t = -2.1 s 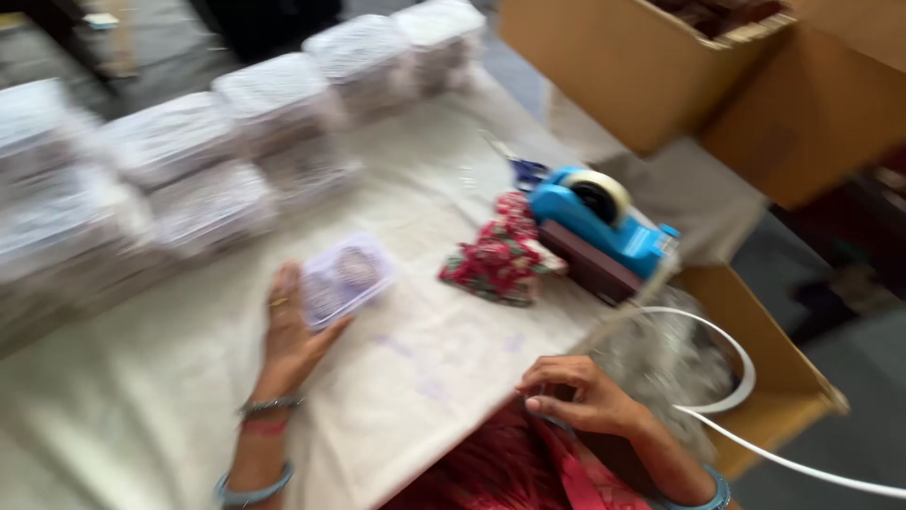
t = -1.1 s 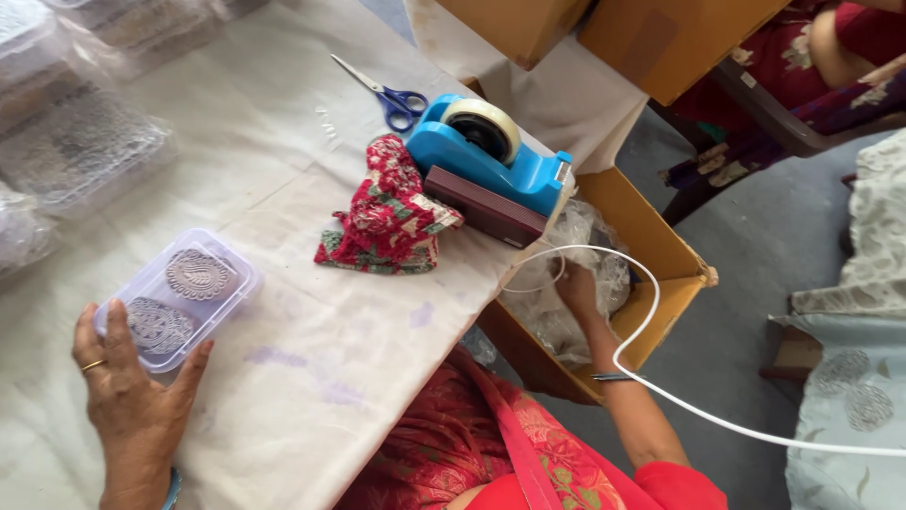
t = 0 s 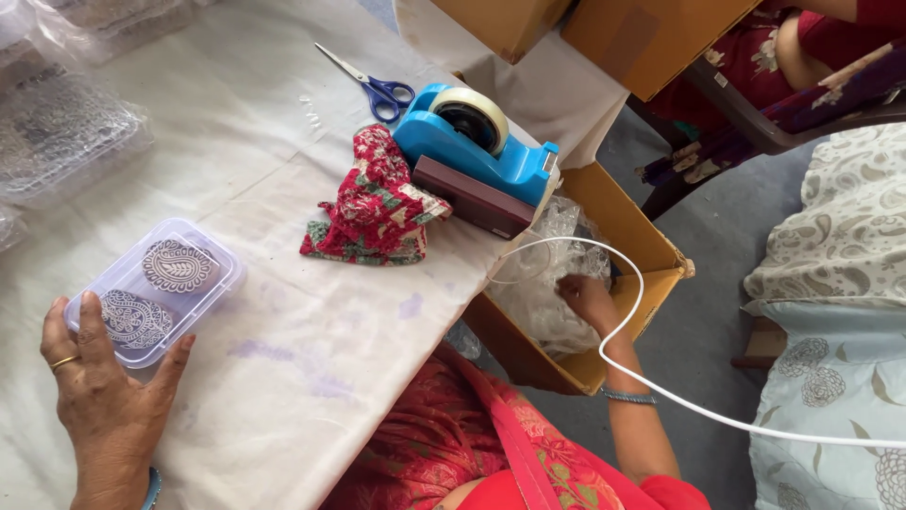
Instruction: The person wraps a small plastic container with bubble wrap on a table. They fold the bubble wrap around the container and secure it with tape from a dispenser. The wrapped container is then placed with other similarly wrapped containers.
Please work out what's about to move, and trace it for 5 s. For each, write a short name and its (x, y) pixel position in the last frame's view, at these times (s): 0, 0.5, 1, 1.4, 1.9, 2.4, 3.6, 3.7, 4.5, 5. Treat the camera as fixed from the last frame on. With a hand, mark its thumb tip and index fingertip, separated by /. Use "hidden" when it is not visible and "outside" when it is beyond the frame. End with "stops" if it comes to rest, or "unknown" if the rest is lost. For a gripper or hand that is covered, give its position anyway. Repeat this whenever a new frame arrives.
clear bubble wrap sheet: hidden hidden hidden hidden hidden (551, 259) (488, 345) (494, 351) (463, 401) (357, 362)
left hand: (193, 342)/(91, 293) (189, 338)/(89, 289) (194, 340)/(97, 291) (195, 341)/(95, 292) (194, 339)/(94, 291) (190, 341)/(87, 292) (385, 408)/(336, 343) (480, 427)/(470, 346) (429, 384)/(444, 362) (299, 335)/(322, 321)
right hand: (557, 290)/(559, 284) (522, 280)/(518, 278) (540, 253)/(548, 238) (539, 311)/(543, 296) (524, 234)/(529, 217) (572, 242)/(568, 240) (524, 325)/(520, 317) (517, 324)/(511, 323) (518, 309)/(513, 297) (411, 366)/(411, 315)

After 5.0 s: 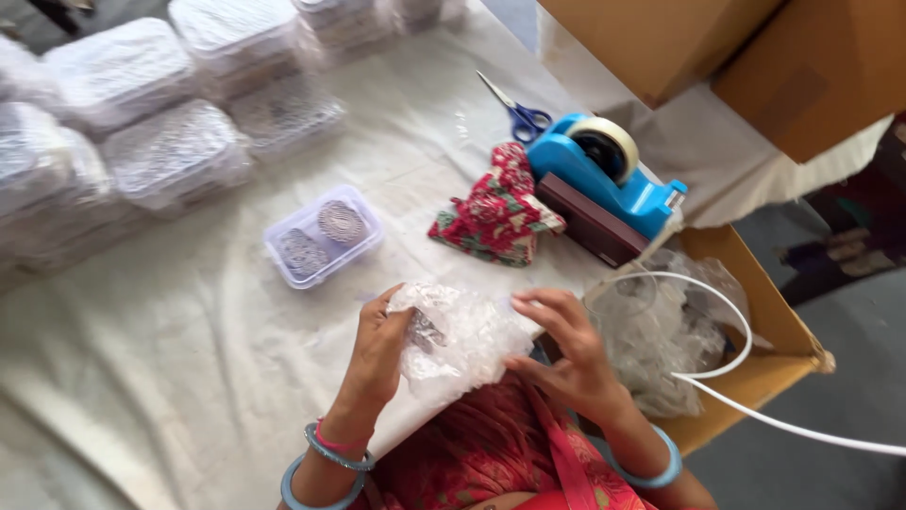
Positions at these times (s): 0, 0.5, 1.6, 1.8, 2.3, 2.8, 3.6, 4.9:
clear bubble wrap sheet: (460, 337) (330, 221) (334, 237) (331, 255) (330, 262) (320, 250) (333, 293) (309, 298)
left hand: (418, 302)/(437, 296) (255, 287)/(290, 246) (241, 272)/(253, 275) (245, 272)/(258, 271) (236, 280)/(243, 275) (224, 282)/(237, 272) (310, 275)/(298, 265) (249, 289)/(251, 279)
right hand: (507, 351)/(517, 307) (404, 189)/(404, 197) (394, 166)/(402, 148) (368, 225)/(369, 202) (402, 227)/(393, 191) (335, 312)/(341, 283) (333, 261)/(322, 233) (406, 188)/(402, 169)

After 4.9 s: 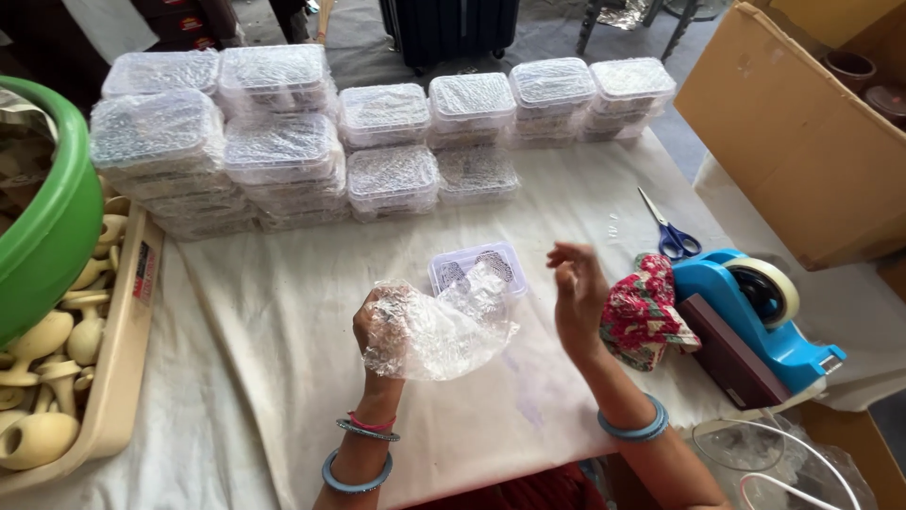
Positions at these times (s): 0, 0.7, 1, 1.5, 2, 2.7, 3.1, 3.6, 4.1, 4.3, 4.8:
clear bubble wrap sheet: (442, 326) (464, 316) (462, 312) (466, 347) (454, 349) (457, 358) (471, 352) (482, 338) (485, 329) (490, 334) (481, 313)
left hand: (402, 301)/(405, 294) (414, 304)/(417, 298) (396, 288)/(402, 290) (394, 304)/(389, 251) (427, 300)/(418, 277) (429, 299)/(423, 300) (415, 293)/(417, 301) (413, 297)/(417, 294) (463, 292)/(442, 268) (471, 276)/(453, 257) (424, 259)/(422, 260)
right hand: (563, 261)/(559, 245) (523, 286)/(512, 265) (522, 271)/(523, 272) (512, 280)/(517, 281) (499, 295)/(511, 275) (475, 312)/(484, 290) (515, 278)/(505, 268) (528, 267)/(515, 262) (501, 285)/(510, 259) (502, 285)/(508, 256) (533, 260)/(518, 256)

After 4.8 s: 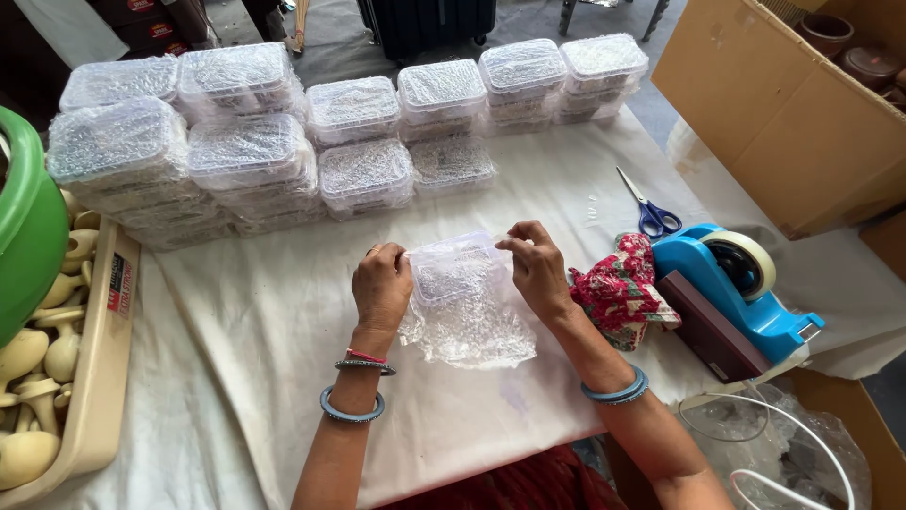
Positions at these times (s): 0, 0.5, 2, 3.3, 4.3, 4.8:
clear bubble wrap sheet: (464, 305) (458, 296) (470, 306) (463, 299) (461, 283) (446, 290)
left hand: (403, 254)/(402, 256) (405, 260)/(403, 267) (418, 289)/(413, 285) (382, 260)/(389, 267) (381, 265)/(376, 254) (383, 268)/(382, 255)
right hand: (514, 248)/(498, 245) (481, 274)/(489, 273) (471, 275)/(477, 261) (501, 256)/(524, 220) (520, 247)/(515, 227) (457, 270)/(459, 232)

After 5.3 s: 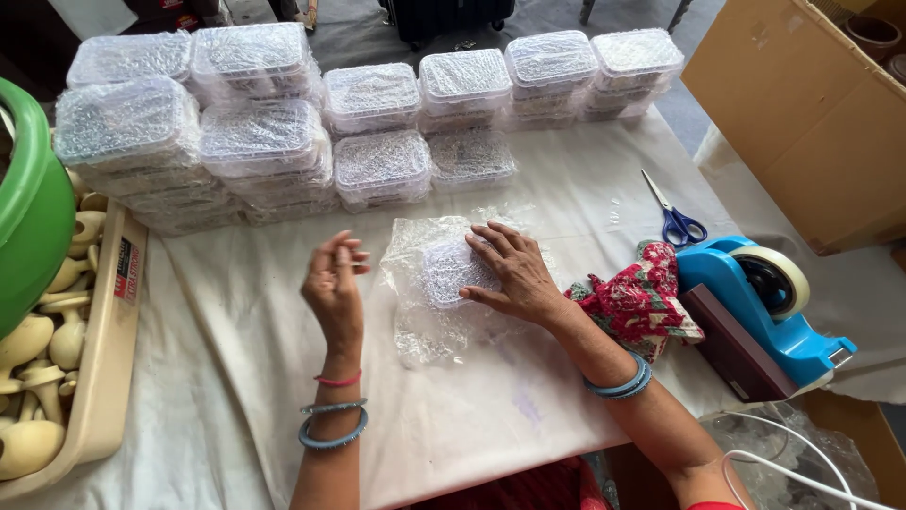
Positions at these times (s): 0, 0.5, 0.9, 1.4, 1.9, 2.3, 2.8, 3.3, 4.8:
clear bubble wrap sheet: (456, 288) (467, 277) (469, 275) (463, 278) (472, 277) (464, 274) (466, 274) (465, 275) (473, 268)
left hand: (343, 249)/(347, 235) (474, 314)/(429, 231) (464, 321)/(424, 233) (442, 316)/(409, 236) (462, 320)/(449, 244) (442, 321)/(422, 246) (439, 321)/(425, 299) (430, 308)/(425, 306) (479, 302)/(472, 251)
right hand: (461, 295)/(470, 236) (470, 301)/(472, 234) (501, 311)/(497, 223) (505, 312)/(503, 219) (509, 313)/(505, 221) (507, 311)/(500, 221) (509, 310)/(501, 222) (510, 311)/(500, 223) (508, 302)/(500, 228)

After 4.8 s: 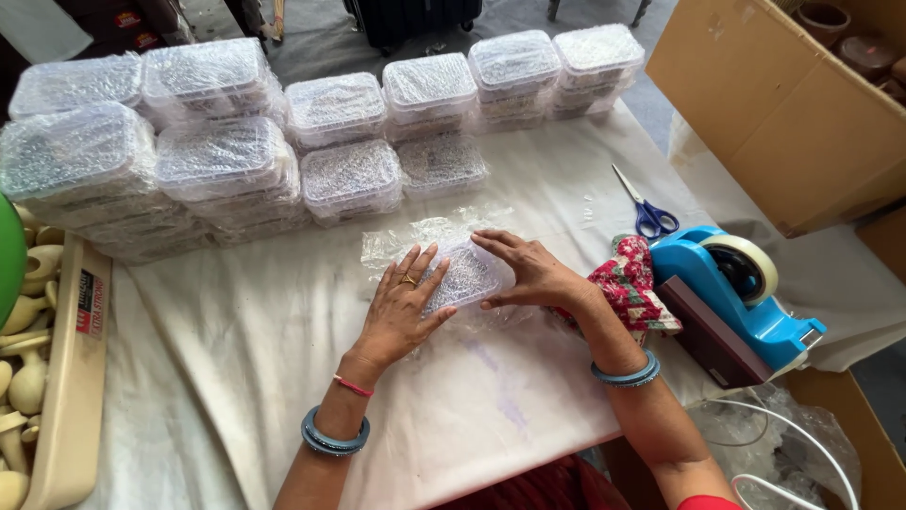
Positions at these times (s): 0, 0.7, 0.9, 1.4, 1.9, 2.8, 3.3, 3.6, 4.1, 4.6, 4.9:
left hand: (457, 311)/(446, 260) (443, 316)/(443, 305) (442, 313)/(442, 308) (465, 314)/(466, 296) (466, 320)/(439, 263) (381, 274)/(403, 261) (379, 285)/(368, 261) (377, 275)/(367, 252) (427, 365)/(444, 313) (422, 322)/(425, 311) (412, 288)/(405, 282)
right hand: (485, 309)/(472, 235) (484, 313)/(469, 237) (483, 313)/(468, 238) (483, 313)/(468, 238) (485, 314)/(471, 232) (500, 237)/(492, 247) (527, 213)/(528, 214) (531, 217)/(533, 205) (474, 316)/(471, 278) (472, 365)/(459, 307) (470, 305)/(462, 279)

